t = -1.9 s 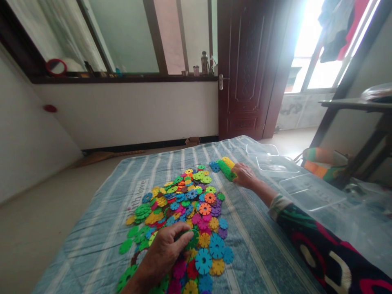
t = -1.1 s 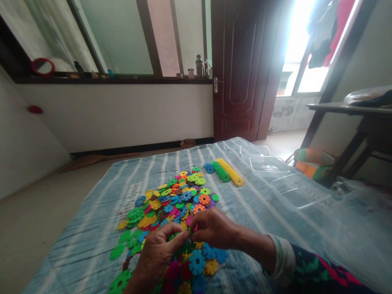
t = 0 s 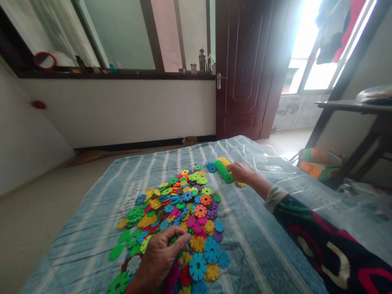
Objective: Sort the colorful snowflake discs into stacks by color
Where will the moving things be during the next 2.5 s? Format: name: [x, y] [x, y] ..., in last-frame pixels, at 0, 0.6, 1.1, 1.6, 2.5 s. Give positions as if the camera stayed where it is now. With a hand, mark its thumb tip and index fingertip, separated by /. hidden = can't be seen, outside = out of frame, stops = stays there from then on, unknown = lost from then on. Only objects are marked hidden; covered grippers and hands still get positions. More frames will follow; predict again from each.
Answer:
green snowflake disc: hidden [185, 233] [188, 235] [209, 207] [231, 178]
left hand: [193, 234]/[186, 245] [191, 234]/[191, 224] [196, 240]/[193, 220] [191, 239]/[190, 225] [191, 243]/[192, 233]
right hand: [234, 173]/[230, 174] [208, 211]/[210, 214] [194, 240]/[190, 231] [230, 181]/[228, 184] [233, 178]/[231, 176]

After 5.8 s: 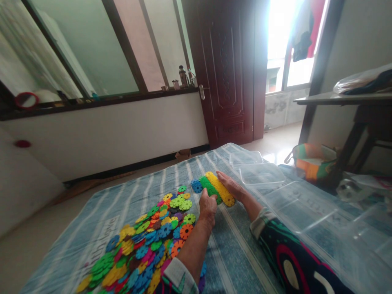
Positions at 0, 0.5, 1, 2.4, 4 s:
right hand: [218, 173]/[215, 172] [217, 174]/[213, 172] [226, 203]/[220, 183] [230, 202]/[222, 194] unknown

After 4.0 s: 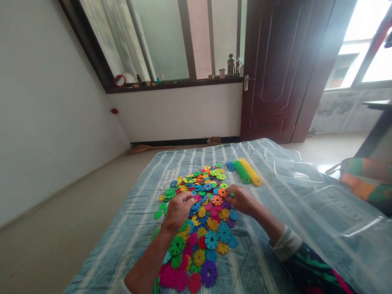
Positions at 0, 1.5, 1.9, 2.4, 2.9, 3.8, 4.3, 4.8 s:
blue snowflake disc: hidden hidden hidden [190, 210] [212, 181] [231, 165] stops
left hand: [193, 199]/[196, 198] [193, 211]/[197, 204] [192, 210]/[195, 208] [187, 206]/[190, 205] [211, 177]/[212, 182] [229, 165]/[228, 163] [230, 169]/[226, 166] [230, 169]/[226, 166]

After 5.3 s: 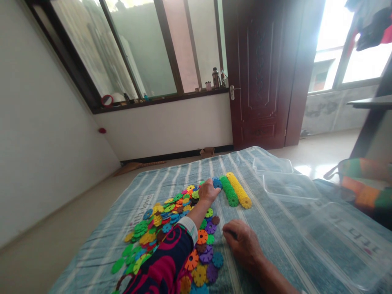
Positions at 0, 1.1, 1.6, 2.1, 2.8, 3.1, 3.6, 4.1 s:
blue snowflake disc: hidden [185, 218] hidden hidden [219, 186] [218, 185] [218, 189] [218, 189]
left hand: [218, 189]/[214, 186] [187, 224]/[187, 221] [197, 202]/[198, 206] unknown

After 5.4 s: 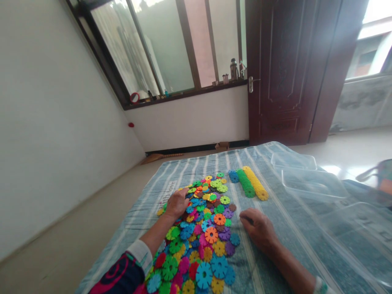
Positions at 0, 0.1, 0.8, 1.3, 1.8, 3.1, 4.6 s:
blue snowflake disc: hidden hidden hidden [194, 186] [232, 178] stops
left hand: [186, 200]/[190, 193] [186, 199]/[190, 192] [187, 197]/[191, 192] [193, 187]/[195, 184] [229, 177]/[230, 176] [234, 181]/[235, 178] [187, 192]/[187, 198]

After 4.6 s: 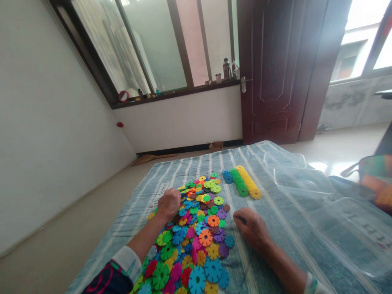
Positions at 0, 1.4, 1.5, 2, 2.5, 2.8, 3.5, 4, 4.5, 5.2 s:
blue snowflake disc: hidden hidden hidden hidden hidden hidden hidden [184, 192] [225, 184] [228, 179]
left hand: [179, 195]/[180, 201] [225, 180]/[226, 176] [228, 182]/[225, 177] [229, 182]/[226, 177] [193, 194]/[195, 196] [179, 204]/[185, 202] [178, 201]/[180, 205] [183, 193]/[185, 197] [222, 182]/[223, 185] [228, 181]/[226, 176]

